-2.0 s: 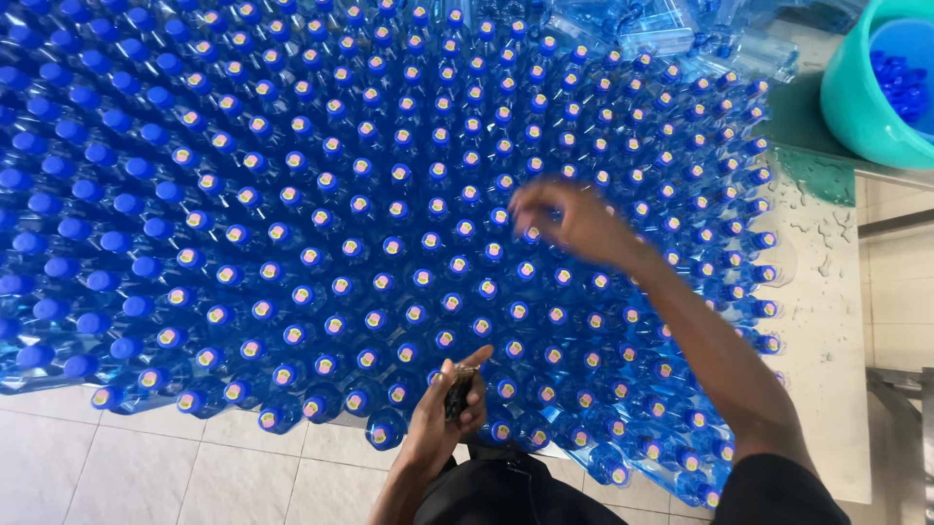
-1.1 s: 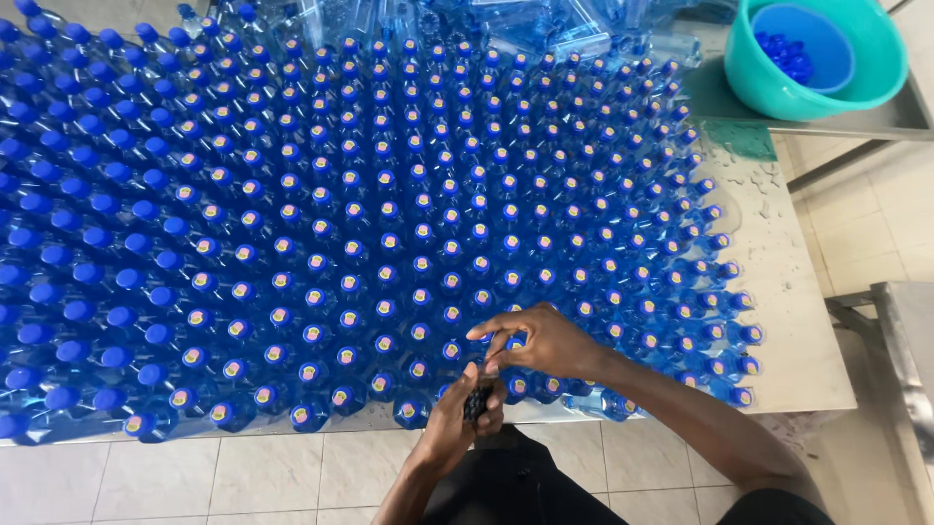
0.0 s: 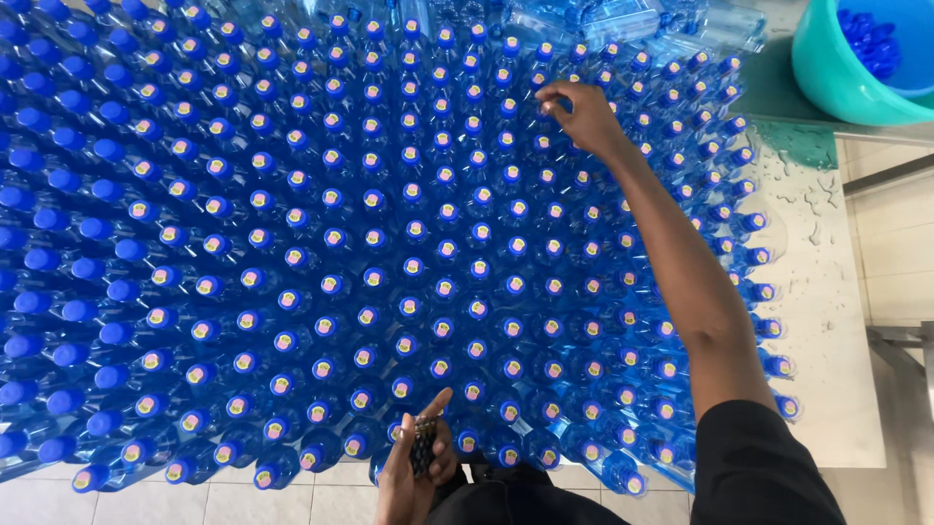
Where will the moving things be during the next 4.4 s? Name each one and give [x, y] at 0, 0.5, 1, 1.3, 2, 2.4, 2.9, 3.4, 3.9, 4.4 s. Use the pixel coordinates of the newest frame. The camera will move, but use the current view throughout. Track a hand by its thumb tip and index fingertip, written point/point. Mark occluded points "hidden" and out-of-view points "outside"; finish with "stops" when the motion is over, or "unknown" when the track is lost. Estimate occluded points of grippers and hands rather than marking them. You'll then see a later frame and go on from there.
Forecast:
dark roll of stickers: [423, 446] [430, 435] [437, 428] [448, 413] [461, 445] [450, 439] [445, 430] [425, 404] [415, 403] [418, 400]
left hand: [406, 412]/[447, 393] [414, 401]/[452, 385] [421, 395]/[458, 377] [432, 381]/[468, 359] [451, 400]/[492, 412] [436, 401]/[486, 401] [433, 396]/[486, 385] [404, 372]/[445, 353] [395, 371]/[432, 351] [400, 367]/[434, 350]
right hand: [544, 102]/[537, 93] [548, 112]/[542, 93] [547, 119]/[534, 93] [544, 112]/[532, 87] [462, 429]/[441, 392] [461, 399]/[438, 376] [457, 399]/[440, 369] [536, 87]/[524, 67] [536, 64]/[526, 58] [536, 86]/[537, 64]

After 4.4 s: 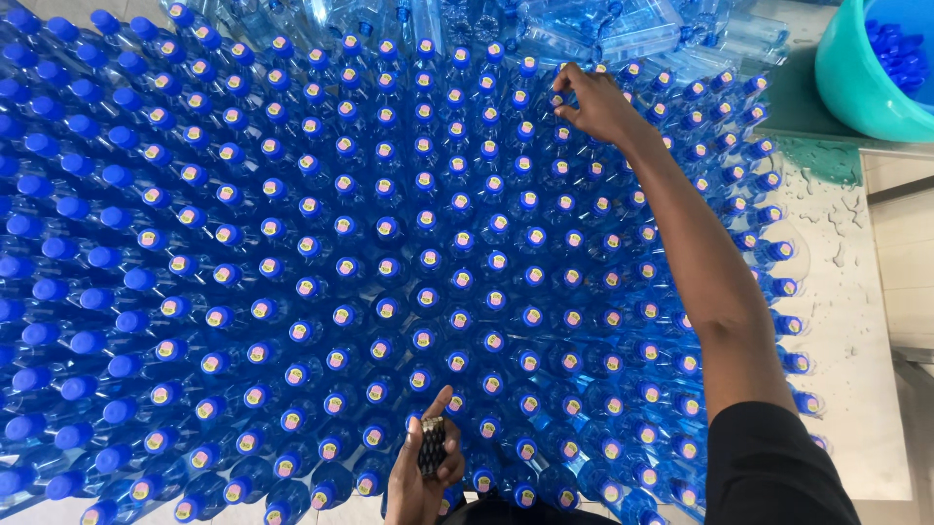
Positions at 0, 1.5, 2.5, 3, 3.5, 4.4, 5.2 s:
dark roll of stickers: [432, 446] [449, 472] [420, 444] [424, 448] [427, 483] outside outside
left hand: [414, 414]/[448, 389] [435, 441]/[483, 409] [397, 414]/[426, 386] [402, 416]/[430, 389] [402, 456]/[428, 416] outside outside
right hand: [554, 112]/[556, 90] [465, 426]/[440, 406] [570, 47]/[555, 46] [561, 78]/[553, 52] [564, 80]/[561, 30] outside outside

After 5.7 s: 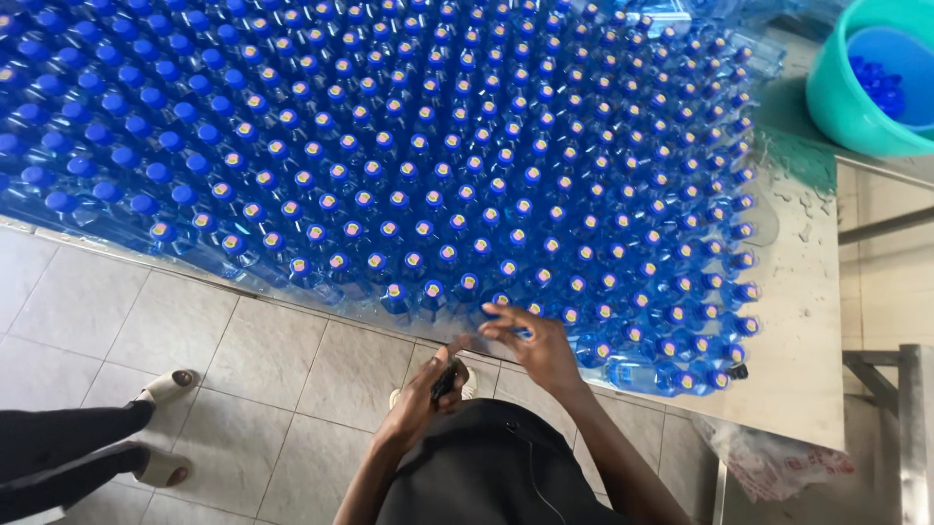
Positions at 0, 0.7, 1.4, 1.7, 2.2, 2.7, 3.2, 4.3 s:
dark roll of stickers: [444, 381] [426, 374] [416, 376] [417, 382] [419, 382] [448, 377] [485, 379] [451, 333]
left hand: [442, 349]/[470, 337] [419, 344]/[447, 329] [410, 347]/[439, 333] [407, 351]/[432, 337] [409, 351]/[435, 338] [442, 342]/[473, 333] [488, 345]/[517, 355] [452, 306]/[479, 295]
right hand: [486, 334]/[484, 307] [504, 311]/[489, 299] [507, 323]/[492, 293] [509, 315]/[490, 291] [495, 332]/[498, 302] [480, 360]/[476, 330] [494, 363]/[492, 330] [510, 296]/[514, 263]

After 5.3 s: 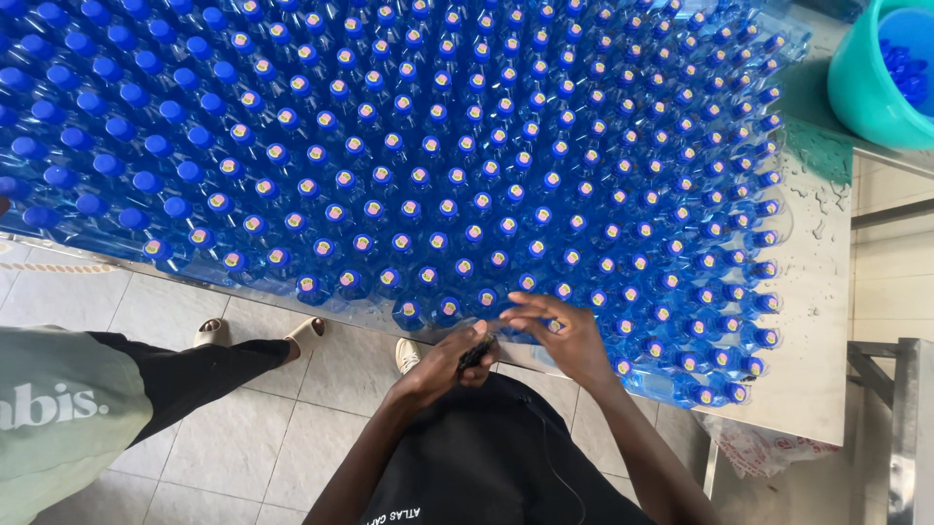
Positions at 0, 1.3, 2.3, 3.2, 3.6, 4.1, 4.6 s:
dark roll of stickers: [476, 351] [453, 339] [453, 349] [471, 326] [471, 327] [488, 326] [490, 321]
left hand: [483, 321]/[512, 333] [456, 308]/[487, 301] [466, 317]/[494, 322] [473, 296]/[499, 289] [474, 296]/[499, 290] [493, 288]/[516, 315] [498, 291]/[524, 299]
right hand: [510, 325]/[509, 293] [520, 303]/[516, 269] [489, 329]/[481, 304] [543, 254]/[534, 237] [535, 261]/[525, 238] [495, 323]/[488, 282] [506, 305]/[497, 275]

